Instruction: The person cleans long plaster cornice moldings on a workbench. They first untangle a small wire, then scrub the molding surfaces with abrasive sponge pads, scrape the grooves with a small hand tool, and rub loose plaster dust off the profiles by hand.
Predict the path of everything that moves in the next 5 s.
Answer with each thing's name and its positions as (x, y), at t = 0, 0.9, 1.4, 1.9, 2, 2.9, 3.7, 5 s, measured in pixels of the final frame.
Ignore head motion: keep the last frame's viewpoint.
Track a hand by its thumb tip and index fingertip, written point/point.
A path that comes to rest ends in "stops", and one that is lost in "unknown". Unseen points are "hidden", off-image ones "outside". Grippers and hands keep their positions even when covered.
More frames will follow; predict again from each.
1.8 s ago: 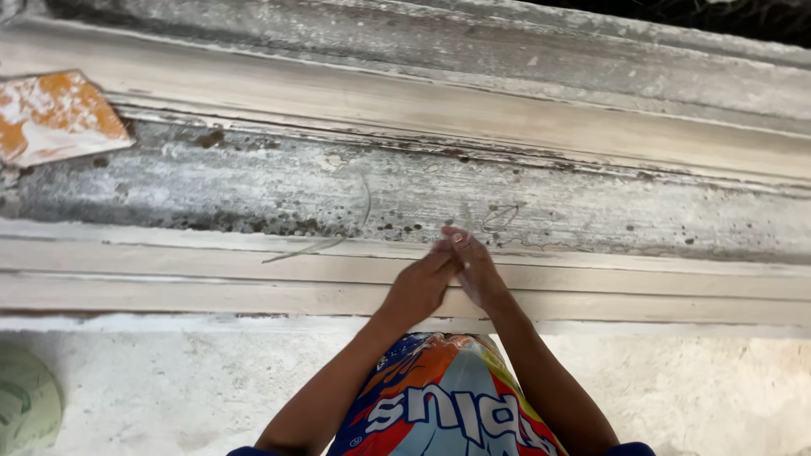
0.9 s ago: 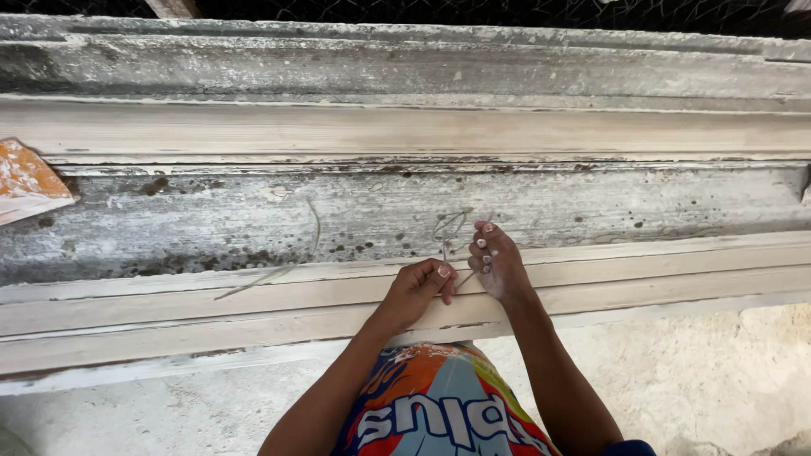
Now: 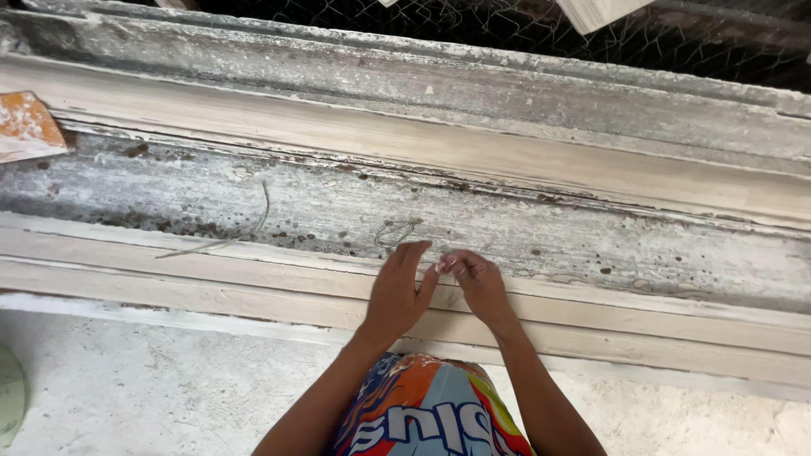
short grey-green cord: (452, 276) (474, 255) (468, 253) (446, 288) (439, 287) (458, 283) (459, 269) (461, 264)
left hand: (427, 272)/(426, 256) (439, 270)/(438, 271) (453, 295)/(452, 281) (462, 335)/(465, 336) (461, 333)/(466, 335) (449, 275)/(455, 279) (451, 276)/(455, 267) (457, 271)/(457, 260)
right hand: (451, 264)/(442, 264) (452, 267)/(437, 261) (456, 273)/(451, 277) (473, 326)/(466, 320) (473, 329)/(466, 323) (460, 279)/(473, 279) (467, 267)/(466, 263) (472, 262)/(470, 257)

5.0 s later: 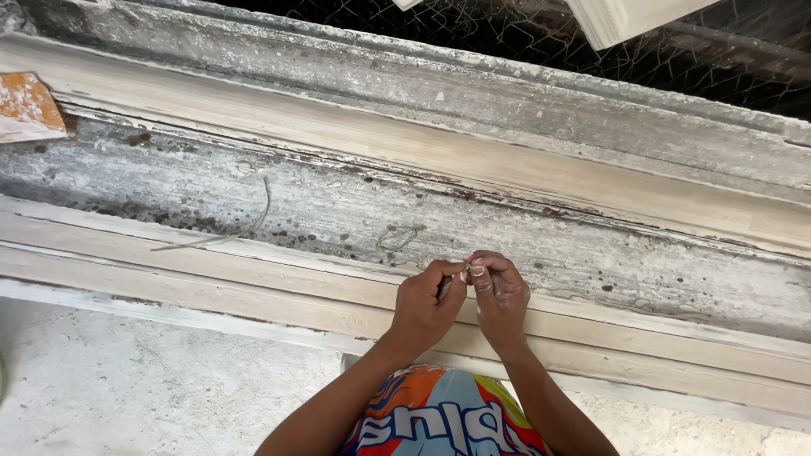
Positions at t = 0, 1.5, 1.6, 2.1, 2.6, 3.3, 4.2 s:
short grey-green cord: (465, 270) (452, 276) (448, 272) (450, 271) (475, 304) (454, 271) (473, 296)
left hand: (462, 275)/(462, 265) (435, 275)/(446, 273) (422, 264)/(429, 260) (441, 272)/(450, 263) (460, 325)/(468, 334) (418, 275)/(429, 281) (462, 308)/(467, 318)
right hand: (476, 268)/(475, 263) (472, 274)/(461, 269) (484, 266)/(471, 262) (475, 277)/(485, 282) (491, 270)/(490, 272) stops

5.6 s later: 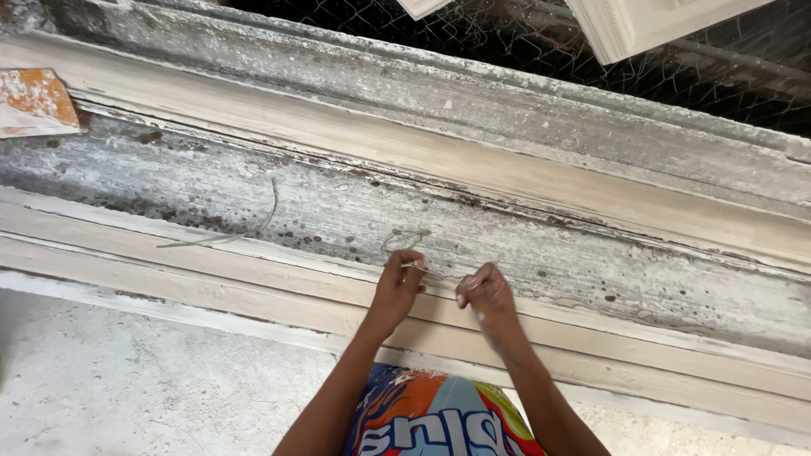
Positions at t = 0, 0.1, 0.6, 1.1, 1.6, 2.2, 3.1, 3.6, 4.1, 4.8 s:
short grey-green cord: (440, 277) (455, 280) (422, 293) (421, 271) (405, 244) hidden hidden hidden hidden hidden
short grey-green cord: (247, 233) (247, 233) (247, 233) (247, 233) (247, 233) (376, 237) (348, 247) (301, 260) (329, 304) (356, 220)
left hand: (417, 269)/(422, 267) (431, 276)/(444, 283) (405, 264)/(401, 264) (398, 256)/(406, 262) (320, 213)/(318, 205) (374, 249)/(384, 252) (371, 256)/(387, 263) (334, 245)/(342, 239) (318, 276)/(339, 265) (338, 231)/(346, 232)
right hand: (466, 280)/(472, 285) (482, 270)/(486, 275) (435, 301)/(442, 304) (448, 253)/(449, 260) (460, 257)/(458, 248) (404, 270)/(377, 279) (396, 235)/(377, 229) (363, 232)/(350, 242) (358, 276)/(349, 281) (354, 247)/(350, 234)

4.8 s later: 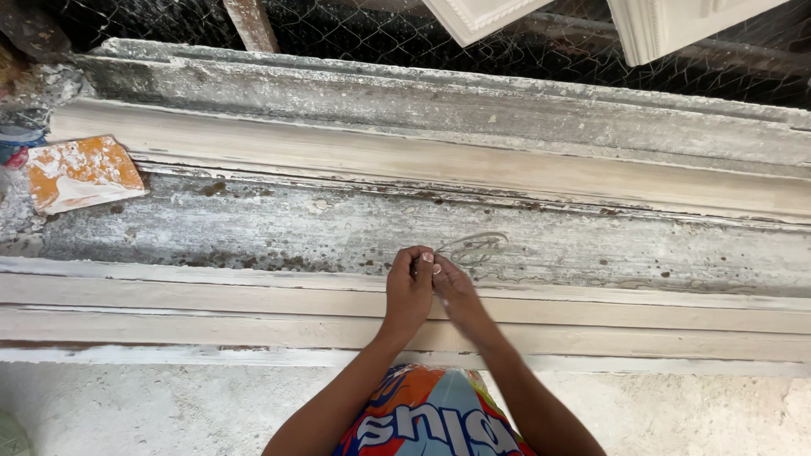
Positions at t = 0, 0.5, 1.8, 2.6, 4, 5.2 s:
short grey-green cord: (469, 242) (454, 239) (453, 282) (455, 283) (454, 263) (460, 263)
left hand: (424, 254)/(428, 253) (433, 267)/(433, 268) (440, 288)/(452, 277) (442, 276)/(449, 276) (445, 267)/(449, 264) (448, 268)/(453, 267)
right hand: (434, 266)/(422, 254) (440, 252)/(425, 250) (450, 287)/(445, 281) (455, 283)/(469, 281) (456, 269)/(455, 261) (478, 258)/(483, 239)

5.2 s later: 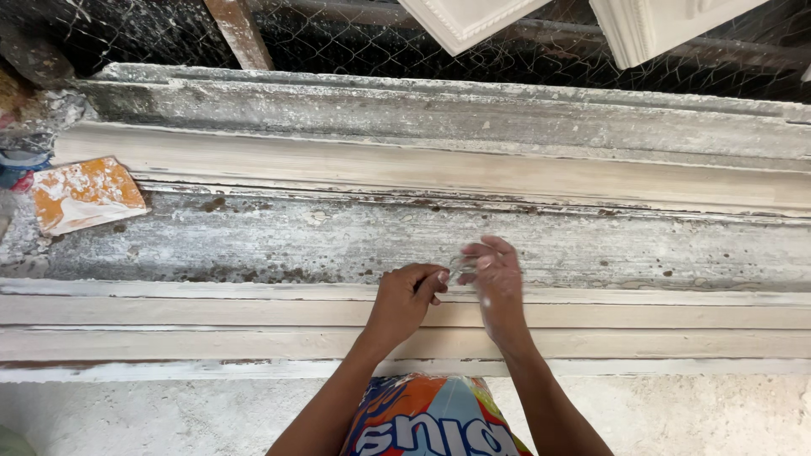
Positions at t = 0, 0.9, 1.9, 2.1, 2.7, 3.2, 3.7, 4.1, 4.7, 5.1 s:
short grey-green cord: (455, 270) (462, 281) (450, 276) (483, 301) (429, 292) (480, 299) (472, 296) (471, 294) (486, 307) (453, 302)
left hand: (444, 275)/(449, 274) (449, 295)/(456, 295) (413, 272)/(428, 275) (465, 312)/(477, 325) (409, 265)/(413, 262) (471, 322)/(472, 323) (448, 291)/(459, 295) (457, 297)/(467, 296) (478, 321)/(473, 325) (438, 276)/(431, 275)
right hand: (473, 264)/(478, 245) (485, 267)/(470, 273) (483, 291)/(498, 291) (500, 277)/(502, 275) (445, 316)/(454, 315) (489, 281)/(492, 284) (502, 286)/(507, 286) (486, 298)/(491, 295) (501, 293)/(502, 295) (472, 316)/(478, 317)

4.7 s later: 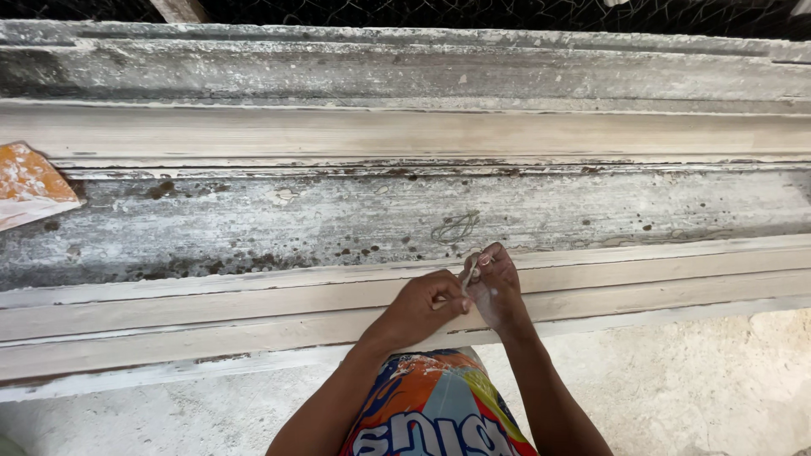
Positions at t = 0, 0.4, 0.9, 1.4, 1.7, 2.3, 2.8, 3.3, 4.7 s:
short grey-green cord: (468, 277) (434, 274) (468, 268) (453, 245) (454, 246) hidden hidden hidden hidden
bunch of tied cord loops: (455, 227) (455, 227) (455, 227) (455, 227) (456, 231) (500, 196) (577, 102) outside hidden
left hand: (460, 294)/(455, 297) (416, 249)/(409, 248) (456, 272)/(457, 273) (438, 236)/(427, 221) (432, 234)/(431, 221) (472, 185)/(471, 176) (581, 51)/(581, 18) outside (584, 273)/(590, 254)
right hand: (482, 262)/(483, 263) (454, 286)/(460, 287) (488, 250)/(490, 252) (469, 245)/(471, 238) (464, 237)/(466, 236) (488, 202)/(500, 162) (532, 109)/(521, 113) outside (704, 257)/(712, 250)

